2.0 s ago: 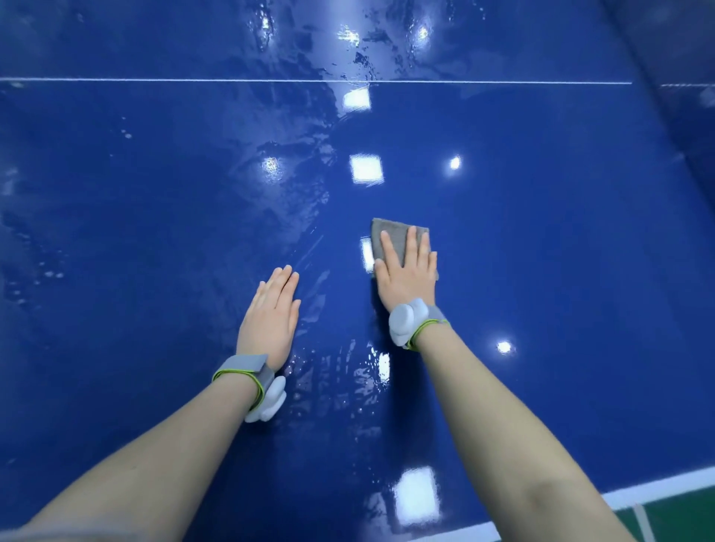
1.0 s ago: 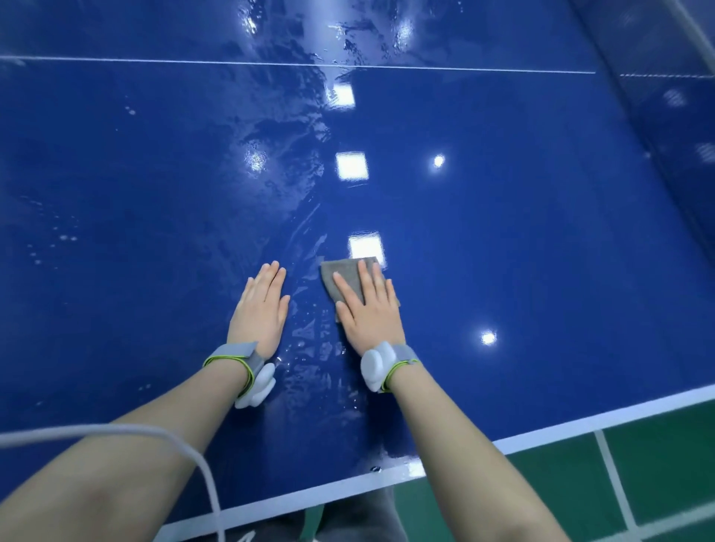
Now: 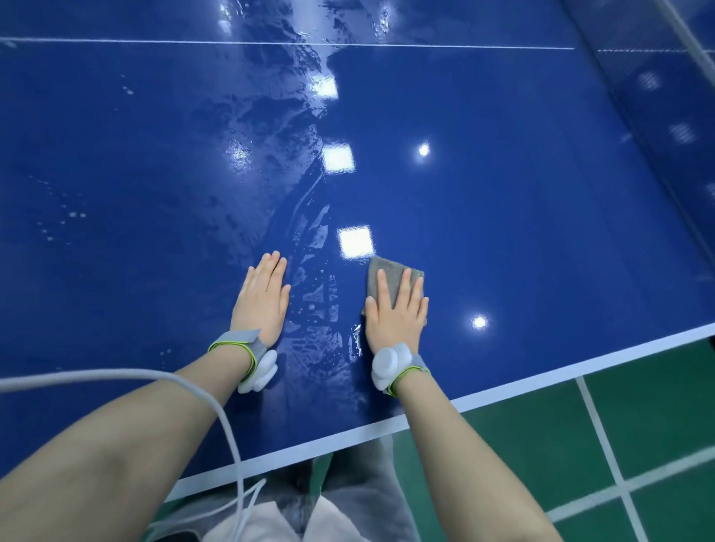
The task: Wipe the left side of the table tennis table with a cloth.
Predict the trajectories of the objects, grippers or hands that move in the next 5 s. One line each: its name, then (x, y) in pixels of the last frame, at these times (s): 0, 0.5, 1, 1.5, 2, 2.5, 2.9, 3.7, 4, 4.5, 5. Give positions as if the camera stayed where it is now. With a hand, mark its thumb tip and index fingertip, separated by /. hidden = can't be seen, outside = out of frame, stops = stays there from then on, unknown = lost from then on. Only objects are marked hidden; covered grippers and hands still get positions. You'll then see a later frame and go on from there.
folded gray cloth: (394, 289) (423, 311) (372, 339) (362, 374) (418, 387) (369, 401) (315, 409) (271, 409) (274, 407) (225, 398) (278, 365)
left hand: (282, 282)/(278, 255) (281, 287)/(279, 260) (277, 319)/(272, 289) (274, 364)/(268, 332) (264, 408)/(260, 371) (243, 435)/(252, 399) (189, 430)/(204, 393) (161, 400)/(152, 353) (158, 402)/(152, 353) (150, 397)/(151, 351) (143, 395)/(151, 352)
right hand: (372, 298)/(382, 269) (407, 320)/(410, 295) (364, 362)/(362, 337) (342, 391)/(347, 362) (400, 394)/(410, 359) (360, 415)/(365, 379) (294, 432)/(316, 403) (230, 425)/(273, 383) (238, 425)/(266, 375) (183, 419)/(219, 365) (252, 367)/(272, 332)

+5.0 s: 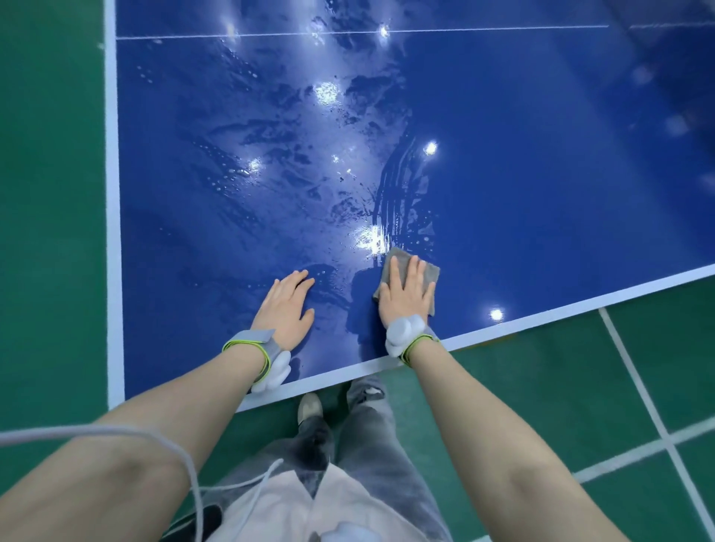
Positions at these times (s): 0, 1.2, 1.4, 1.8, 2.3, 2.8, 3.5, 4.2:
folded gray cloth: (407, 280) (438, 237) (400, 236) (434, 211) (392, 209) (384, 187) (385, 172) (388, 154)
left hand: (310, 302)/(309, 271) (332, 247)/(322, 225) (334, 243)/(322, 221) (333, 238)/(323, 216) (334, 237)/(322, 216) (338, 223)/(321, 203) (335, 183)/(317, 166) (337, 168)/(316, 150)
right hand: (386, 282)/(398, 255) (422, 241)/(427, 218) (381, 244)/(380, 216) (421, 217)/(420, 195) (378, 215)/(368, 199) (368, 196)/(365, 172) (370, 181)/(362, 158) (375, 164)/(366, 143)

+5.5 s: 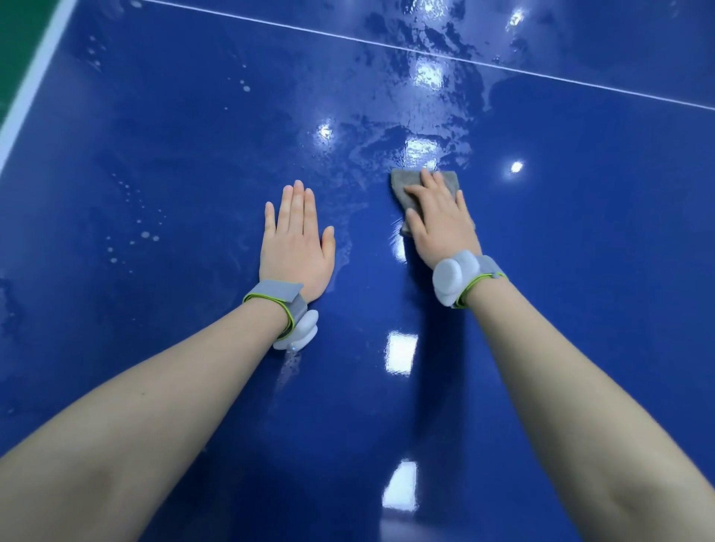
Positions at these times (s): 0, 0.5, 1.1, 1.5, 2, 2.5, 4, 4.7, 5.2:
folded gray cloth: (429, 201) (427, 174) (461, 141) (423, 120) (478, 95) (473, 86) (377, 182) (324, 266) (327, 325)
left hand: (325, 225)/(302, 186) (341, 193)/(316, 157) (348, 174)/(323, 138) (353, 158)/(327, 123) (355, 154)/(328, 116) (355, 154)/(328, 116) (272, 232)/(258, 188) (226, 293)/(220, 250) (200, 332)/(195, 280)
right hand: (412, 208)/(407, 187) (415, 180)/(405, 155) (443, 145)/(440, 119) (402, 126)/(403, 97) (456, 101)/(462, 78) (449, 92)/(459, 70) (351, 190)/(364, 158) (295, 270)/(313, 235) (297, 328)/(320, 291)

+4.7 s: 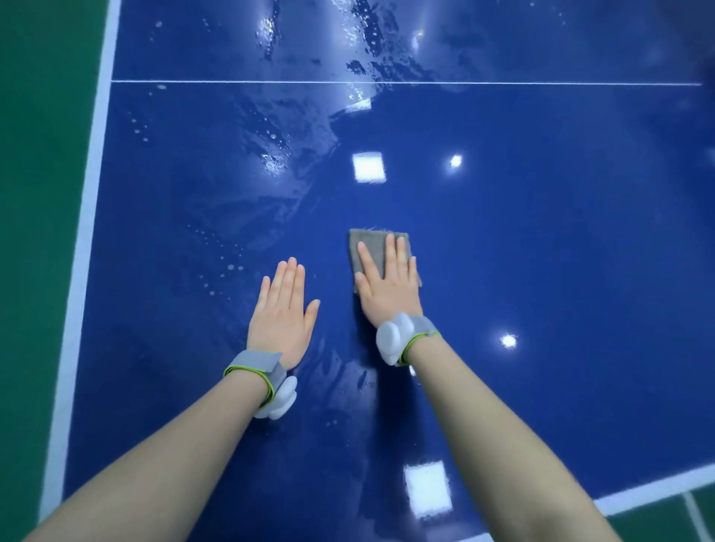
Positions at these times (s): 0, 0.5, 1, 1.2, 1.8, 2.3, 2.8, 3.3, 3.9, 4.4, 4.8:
folded gray cloth: (382, 260) (399, 305) (405, 349) (380, 358) (372, 401) (402, 445) (371, 465) (333, 507) outside outside outside
left hand: (316, 298)/(293, 269) (307, 333)/(288, 294) (294, 374)/(275, 335) (289, 384)/(275, 334) (283, 410)/(267, 356) (270, 418)/(260, 371) (264, 442)/(251, 393) (269, 494)/(239, 436) outside/(210, 515) outside outside
right hand: (361, 269)/(365, 239) (377, 313)/(385, 281) (380, 354)/(389, 321) (352, 365)/(363, 329) (342, 420)/(354, 382) (375, 468)/(385, 404) (348, 489)/(354, 441) outside/(312, 493) outside/(327, 513) outside/(356, 515) outside

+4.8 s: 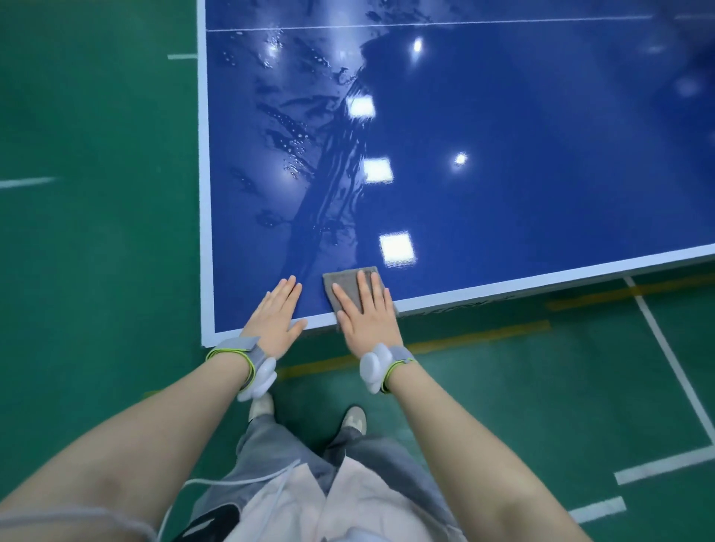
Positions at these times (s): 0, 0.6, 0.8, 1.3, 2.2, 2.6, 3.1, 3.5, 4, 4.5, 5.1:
folded gray cloth: (356, 295) (304, 305) (327, 296) (273, 294) (340, 258) (289, 240) (303, 224) (338, 213) (289, 199) (290, 188) (297, 181)
left hand: (305, 313)/(296, 277) (263, 314)/(270, 275) (258, 315)/(268, 275) (242, 292)/(250, 257) (233, 269)/(242, 240) (239, 253)/(248, 224) (247, 240)/(253, 213) (256, 209)/(257, 185) (245, 216)/(250, 192) (224, 199)/(243, 181) (216, 163)/(235, 154)
right hand: (342, 304)/(342, 297) (276, 323)/(284, 314) (302, 299)/(315, 283) (247, 301)/(264, 276) (322, 259)/(332, 236) (271, 242)/(280, 226) (281, 224)/(293, 210) (322, 215)/(326, 194) (269, 203)/(274, 189) (273, 187)/(286, 168) (280, 177)/(297, 161)

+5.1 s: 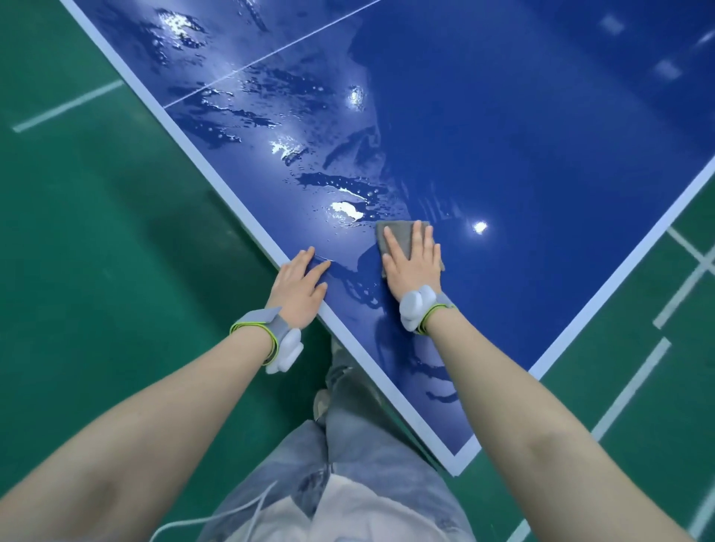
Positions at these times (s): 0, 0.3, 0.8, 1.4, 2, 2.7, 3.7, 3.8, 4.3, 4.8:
folded gray cloth: (408, 248) (398, 240) (382, 223) (395, 215) (398, 203) (411, 187) (363, 141) (348, 129) (364, 113) (380, 108)
left hand: (321, 276)/(325, 252) (315, 256)/(317, 232) (312, 217)/(316, 195) (314, 194)/(310, 169) (306, 178)/(312, 156) (288, 133)/(288, 114) (272, 96)/(278, 83) stops
right hand: (388, 253)/(390, 226) (386, 248)/(382, 222) (368, 229)/(369, 218) (380, 219)/(382, 207) (381, 205)/(390, 196) (395, 176)/(415, 172) (345, 133)/(372, 121) (327, 118)/(351, 114) (345, 107)/(367, 93) (361, 104)/(380, 88)

